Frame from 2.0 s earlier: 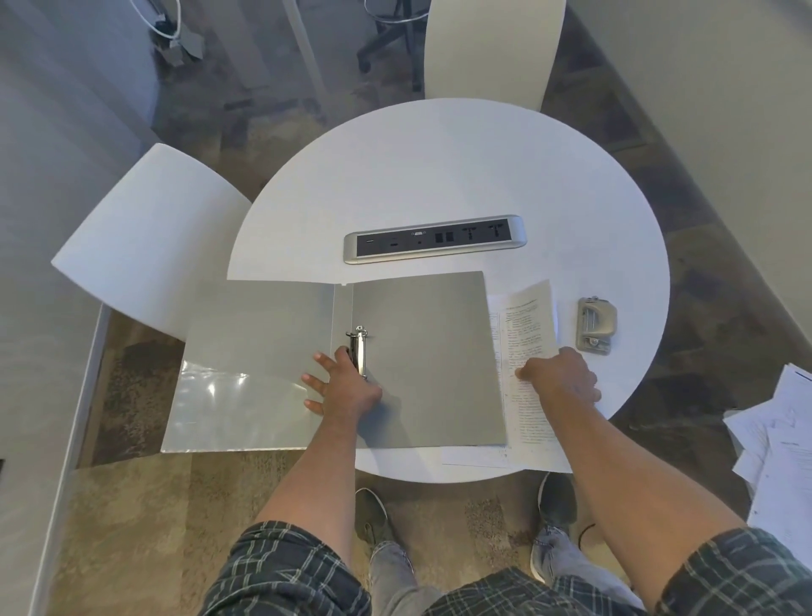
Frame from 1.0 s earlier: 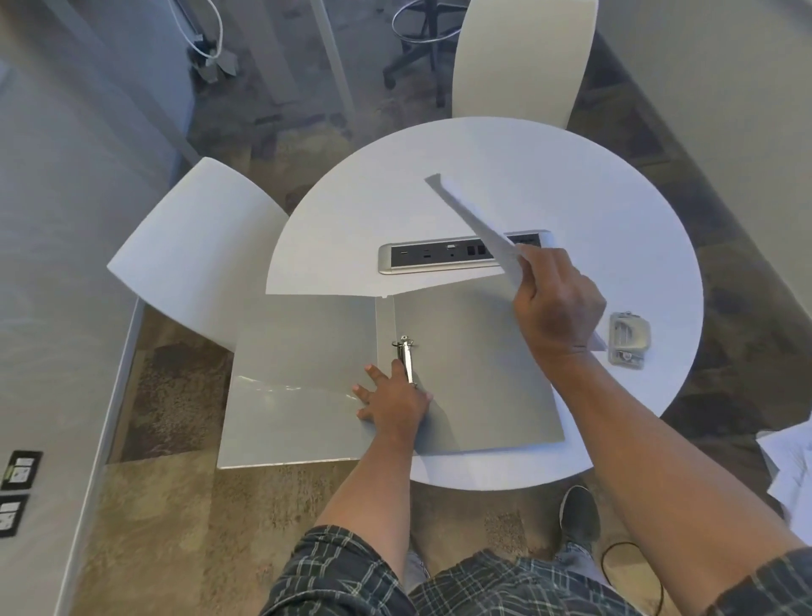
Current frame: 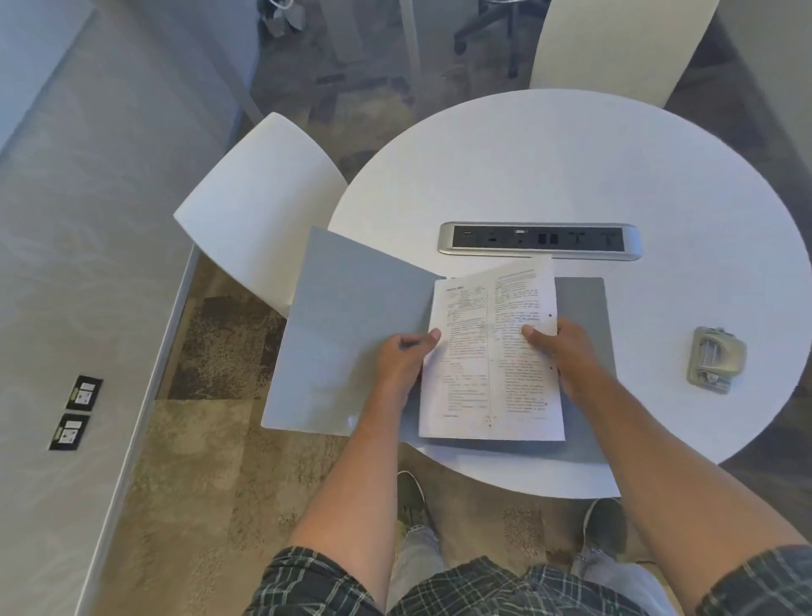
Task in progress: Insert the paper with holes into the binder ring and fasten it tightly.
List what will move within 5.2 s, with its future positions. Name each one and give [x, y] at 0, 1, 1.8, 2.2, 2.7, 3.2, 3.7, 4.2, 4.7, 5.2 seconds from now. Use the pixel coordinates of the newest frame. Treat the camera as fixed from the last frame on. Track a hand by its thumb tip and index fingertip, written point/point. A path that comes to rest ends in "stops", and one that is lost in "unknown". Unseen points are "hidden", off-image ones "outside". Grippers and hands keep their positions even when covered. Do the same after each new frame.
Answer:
hole-punched printed sheets: [492, 353] [497, 335] [526, 367] [532, 367] stops
left hand: [440, 333]/[427, 348] [552, 304]/[518, 298] [464, 340]/[462, 342] [473, 341]/[467, 341] [478, 336]/[475, 341] [476, 334]/[468, 342] [475, 342]/[473, 338] [473, 367]/[464, 358] [473, 372]/[462, 382] [468, 378]/[461, 382]
right hand: [522, 333]/[521, 330] [541, 305]/[510, 300] [560, 355]/[560, 339] [572, 355]/[572, 354] [572, 357]/[573, 354] [570, 359]/[574, 355] [573, 361]/[576, 356] [571, 360]/[576, 357] [574, 359]/[580, 361] [576, 357]/[582, 361]

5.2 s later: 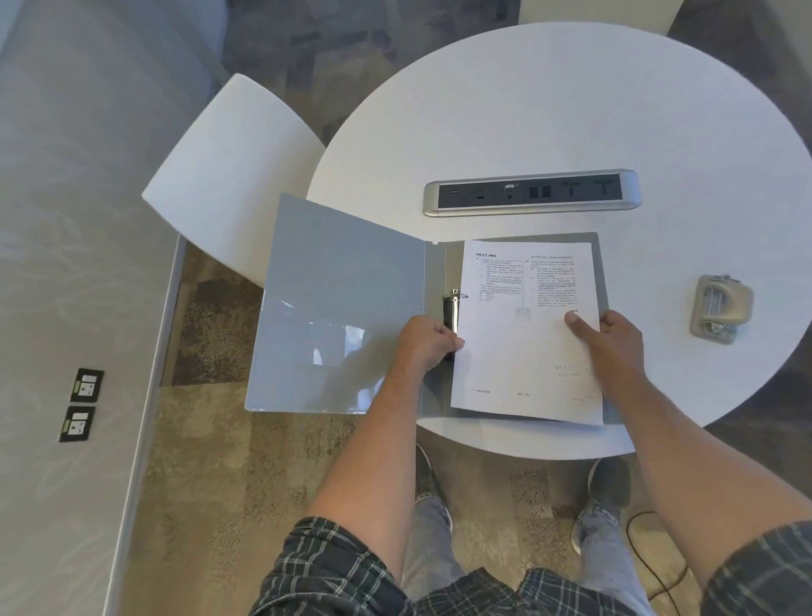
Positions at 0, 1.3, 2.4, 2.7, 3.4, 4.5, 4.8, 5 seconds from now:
hole-punched printed sheets: [527, 329] [526, 324] [522, 327] [522, 327] [524, 327] [532, 335] [553, 340] [555, 337]
left hand: [459, 345]/[452, 349] [465, 345]/[464, 350] [475, 338]/[444, 348] [475, 341]/[445, 349] [472, 341]/[445, 345] [476, 350]/[453, 356] [498, 359]/[474, 365] [502, 353]/[481, 367]
right hand: [571, 315]/[578, 319] [573, 330]/[582, 330] [487, 379]/[474, 333] [488, 377]/[473, 332] [478, 368]/[477, 330] [559, 348]/[586, 342] [570, 338]/[571, 325] [569, 335]/[566, 325]

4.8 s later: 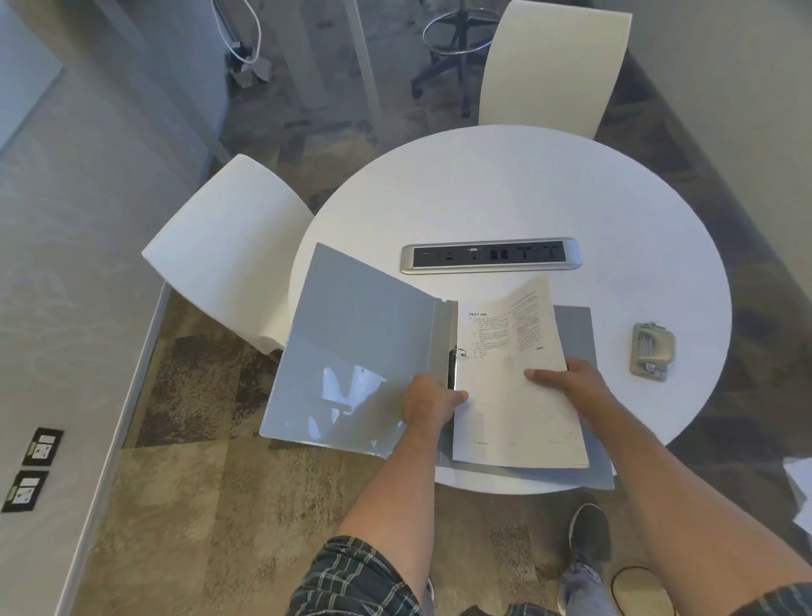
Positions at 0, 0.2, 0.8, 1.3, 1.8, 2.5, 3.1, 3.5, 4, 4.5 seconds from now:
hole-punched printed sheets: [514, 378] [515, 375] [499, 368] [491, 369] [484, 371] [490, 373] [488, 368] [462, 368] [471, 372] [434, 365]
left hand: [468, 398]/[447, 404] [471, 392]/[453, 405] [505, 321]/[482, 339] [503, 322]/[498, 331] [497, 337]/[495, 336] [496, 334]/[492, 333] [464, 337]/[470, 339] [358, 333]/[372, 328] [357, 370]/[350, 347] [440, 315]/[433, 333]
right hand: [528, 376]/[528, 365] [525, 372]/[523, 365] [527, 325]/[493, 347] [500, 344]/[494, 352] [489, 341]/[491, 341] [491, 343]/[490, 339] [500, 345]/[505, 352] [534, 356]/[547, 364] [549, 356]/[548, 358] [464, 342]/[460, 341]

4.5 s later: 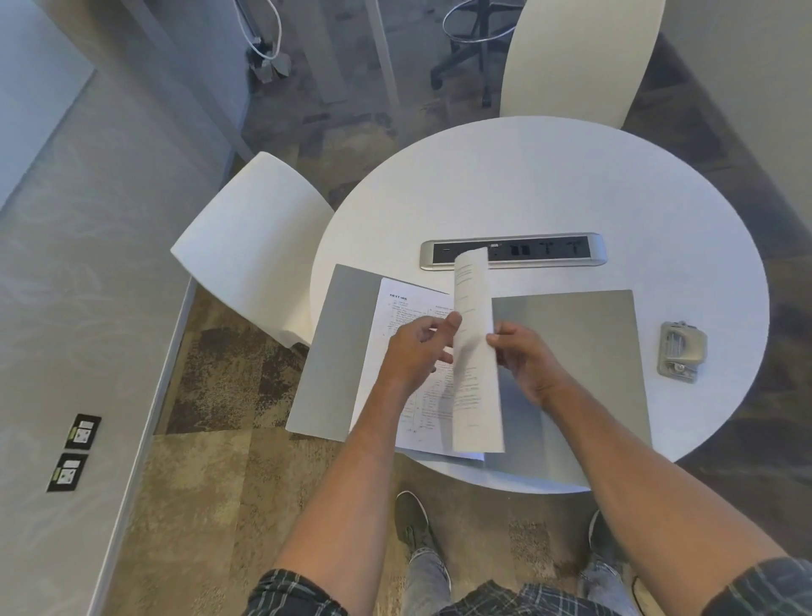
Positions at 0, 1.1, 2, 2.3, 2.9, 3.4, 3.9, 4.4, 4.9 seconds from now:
hole-punched printed sheets: [454, 363] [427, 372] [424, 375] [426, 374] [436, 368] [526, 377] [539, 386] [551, 391] [554, 389]
left hand: [460, 314]/[453, 332] [398, 361]/[369, 348] [399, 367]/[373, 378] [405, 369]/[366, 376] [417, 364]/[417, 359] [497, 382]/[496, 386] [473, 394]/[467, 391] [485, 393]/[472, 397] [474, 383]/[467, 393]
right hand: [484, 341]/[480, 340] [473, 404]/[466, 378] [477, 411]/[467, 378] [478, 413]/[467, 378] [475, 408]/[468, 376] [552, 364]/[530, 378] [578, 379]/[578, 381] [598, 386]/[638, 378] [501, 401]/[501, 361]

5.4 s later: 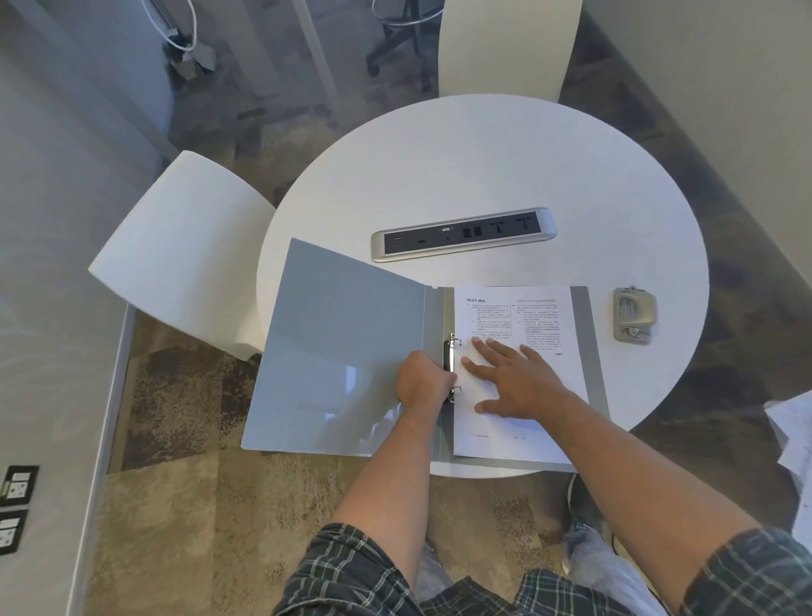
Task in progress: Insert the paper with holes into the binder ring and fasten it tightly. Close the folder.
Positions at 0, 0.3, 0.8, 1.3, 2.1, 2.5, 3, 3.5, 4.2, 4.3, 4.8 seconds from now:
grey ring binder: [435, 368] [435, 368] [435, 368] [435, 368] [435, 368] [435, 368] [435, 368] [435, 368] [444, 384] [473, 380] [520, 362]
left hand: [455, 378]/[444, 379] [447, 381]/[446, 377] [455, 378]/[445, 373] [448, 372]/[449, 366] [468, 378]/[455, 382] [466, 384]/[445, 390] [470, 384]/[444, 390] [446, 345]/[432, 344] [397, 292]/[388, 299] [482, 277]/[444, 301] [481, 408]/[466, 340]
right hand: [474, 403]/[464, 353] [480, 407]/[465, 352] [482, 406]/[466, 352] [482, 407]/[466, 353] [462, 400]/[461, 367] [461, 386]/[464, 352] [474, 403]/[474, 369] [463, 385]/[463, 348] [453, 384]/[447, 358] [458, 379]/[449, 370] [575, 334]/[577, 342]

